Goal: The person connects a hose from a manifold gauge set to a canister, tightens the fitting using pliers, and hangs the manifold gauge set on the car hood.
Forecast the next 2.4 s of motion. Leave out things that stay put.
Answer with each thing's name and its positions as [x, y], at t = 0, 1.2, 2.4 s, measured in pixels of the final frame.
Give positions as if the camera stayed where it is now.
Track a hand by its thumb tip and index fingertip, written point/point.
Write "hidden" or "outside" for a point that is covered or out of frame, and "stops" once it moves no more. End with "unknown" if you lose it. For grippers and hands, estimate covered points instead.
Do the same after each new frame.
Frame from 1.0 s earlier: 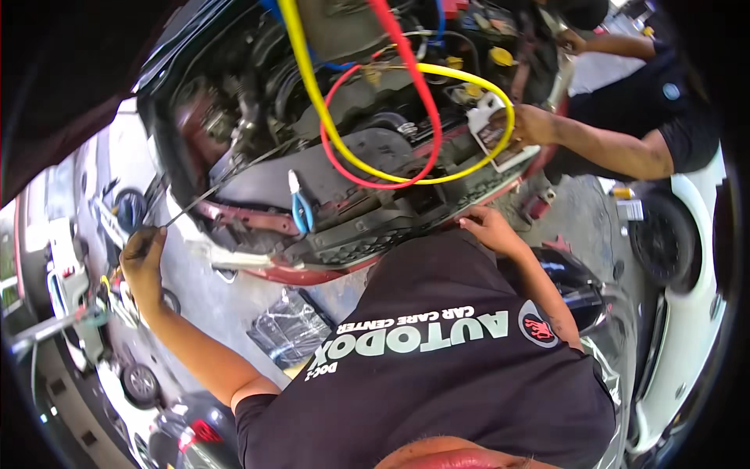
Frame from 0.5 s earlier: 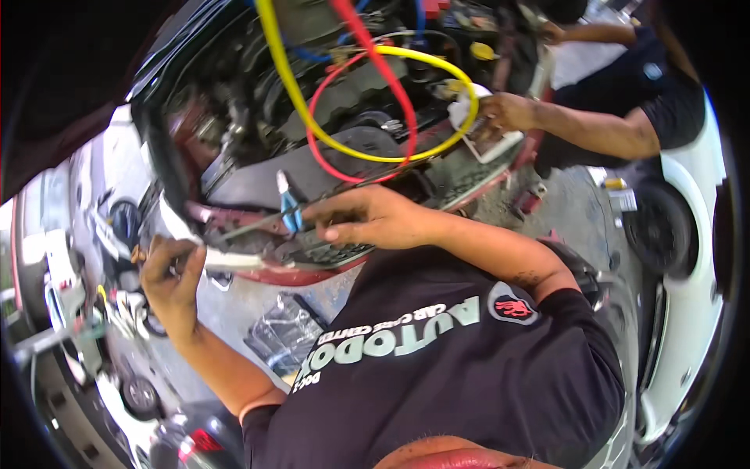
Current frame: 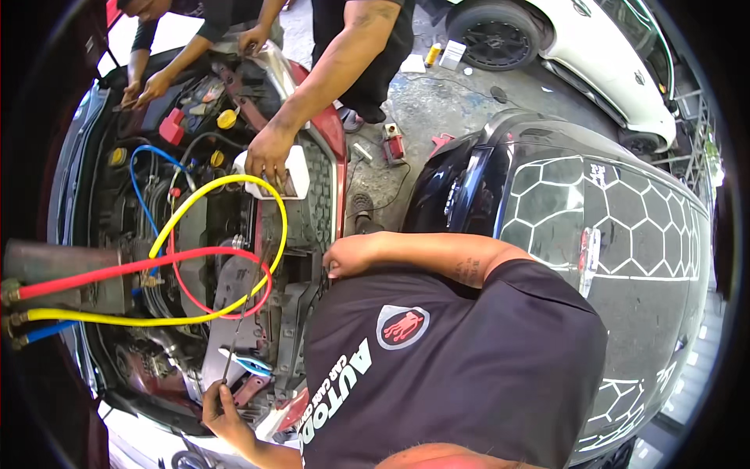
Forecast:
thin metal dipstick with orange handle: [232, 349] [309, 415] [390, 428]
left hand: [222, 386]/[223, 385] [300, 421]/[295, 418] [377, 440]/[378, 439]
right hand: [331, 281]/[328, 272] [279, 136]/[269, 146] [305, 326]/[298, 322]

